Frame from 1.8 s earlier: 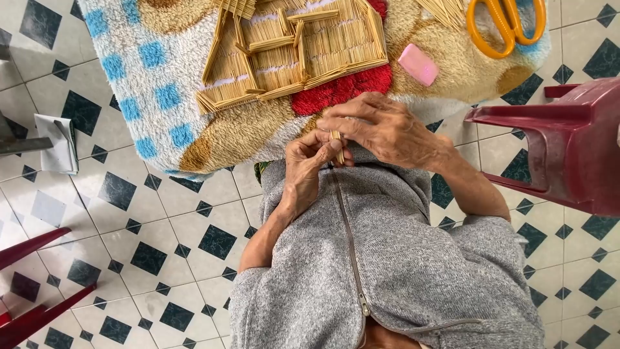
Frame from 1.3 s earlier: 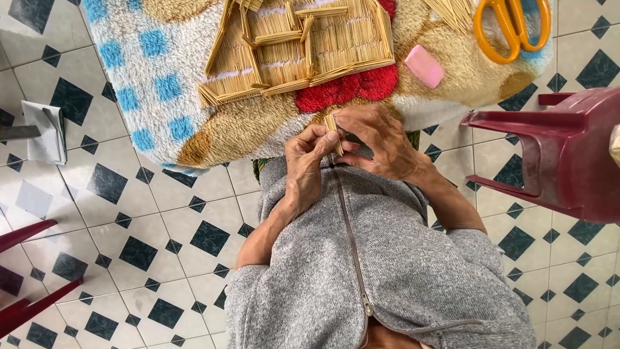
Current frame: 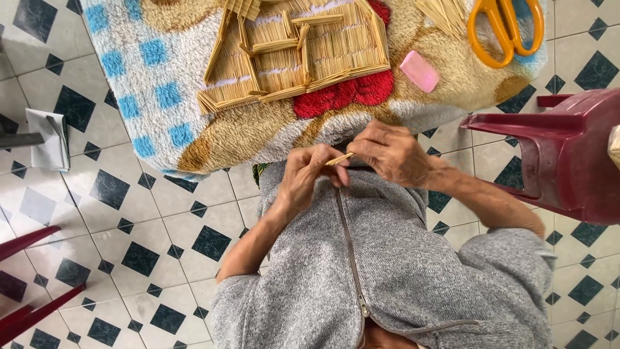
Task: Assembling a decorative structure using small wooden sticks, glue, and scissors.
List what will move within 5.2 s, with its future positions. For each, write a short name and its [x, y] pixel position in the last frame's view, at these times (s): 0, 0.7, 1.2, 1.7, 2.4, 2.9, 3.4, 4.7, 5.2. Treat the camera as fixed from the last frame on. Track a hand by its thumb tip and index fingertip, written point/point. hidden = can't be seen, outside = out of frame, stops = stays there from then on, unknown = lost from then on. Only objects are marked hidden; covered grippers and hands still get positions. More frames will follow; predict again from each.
small bundle of wooden sticks: [339, 159] [335, 156] [338, 164] [338, 154] [346, 153] [342, 151] [341, 154] [331, 141] [328, 138]
left hand: [328, 147]/[347, 164] [343, 158]/[346, 158] [342, 165]/[342, 164] [335, 147]/[338, 149] [342, 150]/[346, 151] [343, 147]/[346, 151] [341, 150]/[343, 156] [339, 143]/[339, 149] [337, 143]/[335, 146]
right hand: [350, 155]/[345, 153] [343, 162]/[342, 175] [342, 174]/[345, 192] [343, 158]/[339, 173] outside [452, 4]/[458, 8] [448, 3]/[457, 5] [367, 136]/[366, 135] [339, 142]/[339, 129]

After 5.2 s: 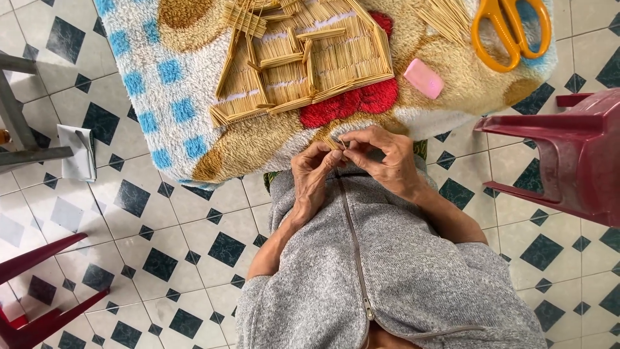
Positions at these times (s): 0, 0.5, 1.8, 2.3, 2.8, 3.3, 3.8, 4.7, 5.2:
small bundle of wooden sticks: [333, 145] [335, 146] [349, 156] hidden hidden hidden [292, 182] [240, 172] [245, 173]
orange-handled scissors: [505, 19] [505, 19] [505, 19] [505, 19] [505, 19] outside outside [338, 184] [331, 182]
left hand: [342, 151]/[340, 153] [343, 152]/[340, 155] [354, 163]/[353, 165] [360, 167]/[359, 166] [367, 178]/[370, 183] [321, 179]/[322, 185] [293, 182]/[297, 177] [251, 167]/[254, 163] [253, 167]/[255, 164]
right hand: [344, 149]/[343, 137] [344, 154]/[340, 132] [351, 164]/[343, 139] [357, 164]/[354, 162] [478, 62]/[478, 55] [498, 26]/[512, 17] [488, 40]/[518, 16] [355, 192]/[338, 205] [352, 189]/[336, 211]

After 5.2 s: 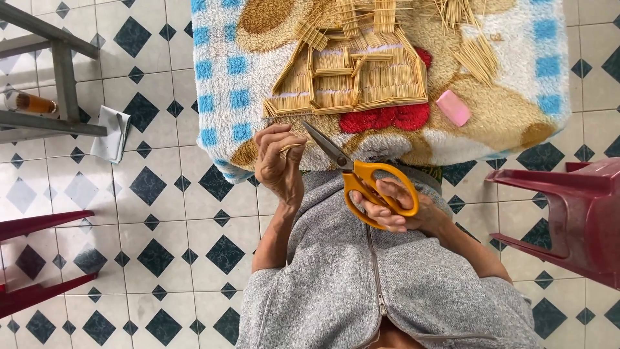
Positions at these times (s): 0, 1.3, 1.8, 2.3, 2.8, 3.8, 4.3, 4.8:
small bundle of wooden sticks: [292, 146] [277, 130] [284, 122] [353, 142] [378, 166] [370, 151] [366, 143] [357, 137]
orange-handled scissors: [360, 176] [382, 173] [512, 101] [517, 84] [521, 91] stops
left hand: [301, 141]/[302, 141] [285, 133]/[293, 141] [294, 131]/[299, 137] [361, 150]/[363, 150] [383, 181]/[374, 177] [370, 172]/[370, 172] [372, 152]/[372, 145] [362, 144]/[363, 143]
right hand: [379, 184]/[360, 205] [394, 181]/[368, 194] [509, 119]/[518, 111] [517, 99]/[545, 89] [392, 170]/[377, 151] [388, 166]/[393, 166] [375, 151]/[368, 153] [364, 149]/[359, 151]

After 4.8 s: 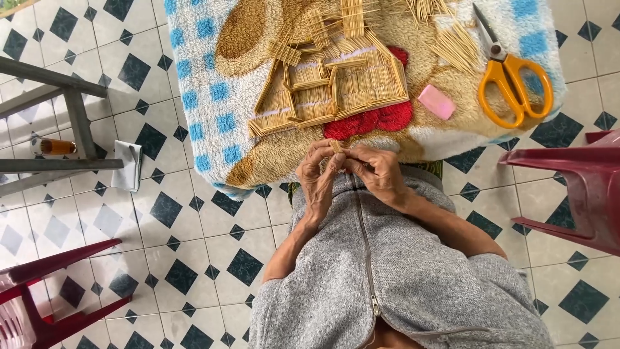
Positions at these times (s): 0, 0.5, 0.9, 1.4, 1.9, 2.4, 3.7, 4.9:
small bundle of wooden sticks: [336, 147] [356, 165] [357, 155] stops
left hand: [342, 154]/[343, 153] [364, 179]/[358, 183] [354, 169]/[354, 168] [361, 164]/[364, 165] [357, 166]/[360, 167] [361, 166]/[363, 167] stops
right hand: [344, 158]/[340, 161] [355, 170]/[346, 168] [352, 157]/[350, 156] [388, 132]/[382, 130] [444, 54]/[454, 55] [453, 43]/[460, 44] [363, 155]/[363, 140] [346, 180]/[346, 142]

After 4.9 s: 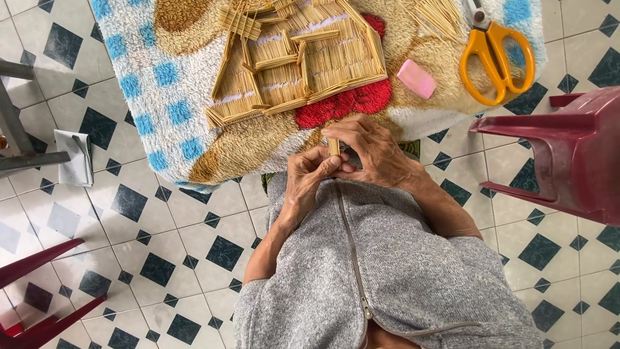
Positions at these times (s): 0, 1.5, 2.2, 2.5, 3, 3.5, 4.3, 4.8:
small bundle of wooden sticks: [334, 148] [333, 172] [339, 170] [322, 163] [331, 151] [330, 149] [324, 148] [319, 147]
pink rectangular block: [417, 79] [338, 156] [369, 148] [376, 139] [377, 104] stops
left hand: [341, 156]/[344, 159] [341, 166]/[344, 166] [324, 174]/[331, 171] [326, 171]/[329, 174] [329, 159]/[336, 163] [329, 156]/[335, 150] [330, 155]/[338, 162] [327, 157]/[332, 157]
right hand: [324, 172]/[323, 131] [334, 164]/[329, 150] [386, 150]/[364, 138] [388, 148]/[372, 126] [370, 125]/[373, 101] [337, 147]/[339, 143] [321, 176]/[313, 144] [368, 118]/[373, 95]

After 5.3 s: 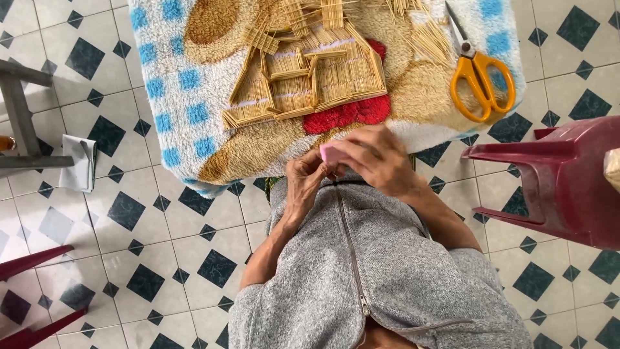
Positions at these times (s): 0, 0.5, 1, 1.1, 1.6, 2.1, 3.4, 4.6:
small bundle of wooden sticks: [327, 167] [330, 154] [331, 163] [331, 155] [332, 161] [328, 165] [329, 157] [322, 151]
pink rectangular block: [335, 153] [354, 141] [338, 149] [358, 124] [343, 146] [332, 151] [336, 148] [347, 130]
left hand: [335, 160]/[337, 162] [336, 162]/[335, 164] [335, 162]/[337, 167] [335, 163]/[338, 167] [337, 166]/[339, 170] [334, 162]/[334, 169] [330, 163]/[332, 169] [319, 159]/[321, 161]
right hand: [341, 155]/[338, 139] [356, 147]/[356, 129] [342, 150]/[339, 138] [361, 125]/[361, 112] [348, 152]/[337, 135] [339, 153]/[331, 141] [355, 146]/[336, 149] [350, 138]/[348, 118]

